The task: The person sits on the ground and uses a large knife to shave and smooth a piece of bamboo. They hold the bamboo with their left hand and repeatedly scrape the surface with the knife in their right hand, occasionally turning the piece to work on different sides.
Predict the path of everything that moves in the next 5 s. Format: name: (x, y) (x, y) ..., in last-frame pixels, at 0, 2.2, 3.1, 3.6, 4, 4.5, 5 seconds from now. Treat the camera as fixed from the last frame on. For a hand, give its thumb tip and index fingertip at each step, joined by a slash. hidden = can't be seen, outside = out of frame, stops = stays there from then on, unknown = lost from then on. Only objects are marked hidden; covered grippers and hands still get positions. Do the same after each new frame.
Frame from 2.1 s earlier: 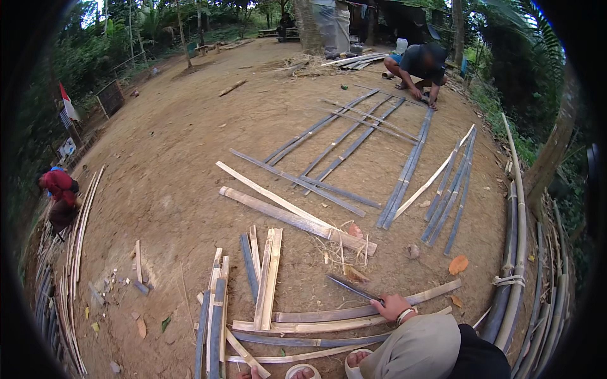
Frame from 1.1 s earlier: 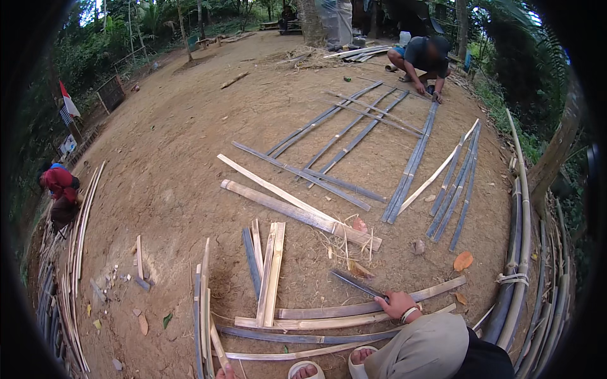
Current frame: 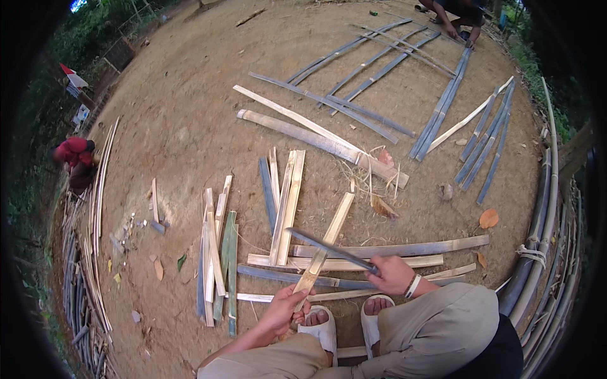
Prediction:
large knife: (340, 253) (308, 271) (316, 250) (310, 265) (339, 226) (339, 234) (334, 238)
left hand: (304, 289)/(310, 292) (319, 288)/(325, 293) (302, 293)/(312, 295) (306, 288)/(313, 300) (318, 289)/(321, 299) (315, 291)/(317, 302) (313, 293)/(316, 300)
right hand: (367, 275)/(374, 268) (351, 273)/(356, 264) (348, 273)/(350, 264) (350, 272)/(355, 265) (367, 244)/(371, 239) (370, 251)/(373, 247) (364, 254)/(367, 249)

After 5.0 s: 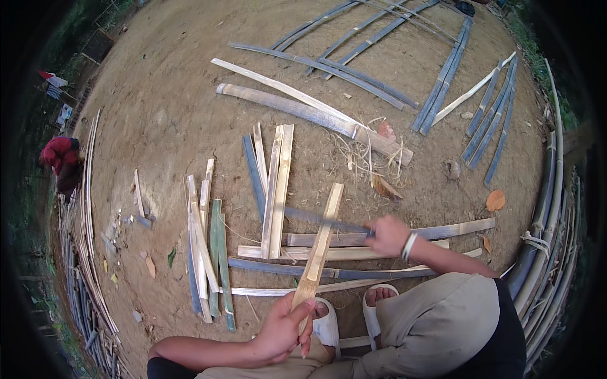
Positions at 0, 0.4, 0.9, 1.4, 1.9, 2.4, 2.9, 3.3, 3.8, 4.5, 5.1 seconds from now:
large knife: (334, 224) (340, 215) (310, 275) (330, 226) (356, 199) (367, 194) (364, 180) (412, 155) (459, 153) (506, 188) (343, 144)
short pale bamboo strip: (320, 248) (323, 244) (324, 242) (325, 242) (329, 242) (325, 245) (315, 244) (343, 239) (355, 257) (371, 248) (291, 224)
left hand: (313, 298)/(317, 304) (317, 300)/(320, 307) (320, 304)/(324, 304) (321, 301)/(324, 303) (327, 301)/(328, 303) (320, 300)/(321, 305) (294, 314)/(287, 307) (276, 312)/(275, 298) (287, 309)/(281, 294) (360, 270)/(372, 235) (248, 225)/(242, 209)
right hand: (367, 241)/(370, 235) (374, 235)/(377, 230) (364, 270)/(365, 261) (372, 239)/(375, 232) (390, 214)/(394, 209) (394, 212)/(400, 210) (376, 213)/(382, 220) (398, 190)/(390, 191) (404, 231)/(408, 216) (361, 256)/(377, 238) (378, 198)/(361, 210)

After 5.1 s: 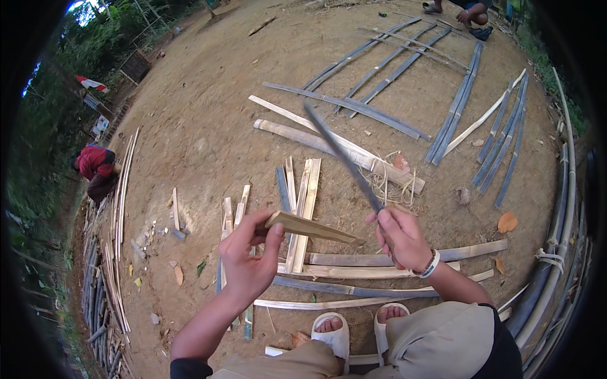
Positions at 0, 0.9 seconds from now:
large knife: (353, 171) (276, 256)
short pale bamboo strip: (308, 227) (323, 244)
left hand: (277, 225)/(273, 213) (302, 278)/(292, 274)
right hand: (380, 213)/(368, 225) (337, 286)/(344, 278)

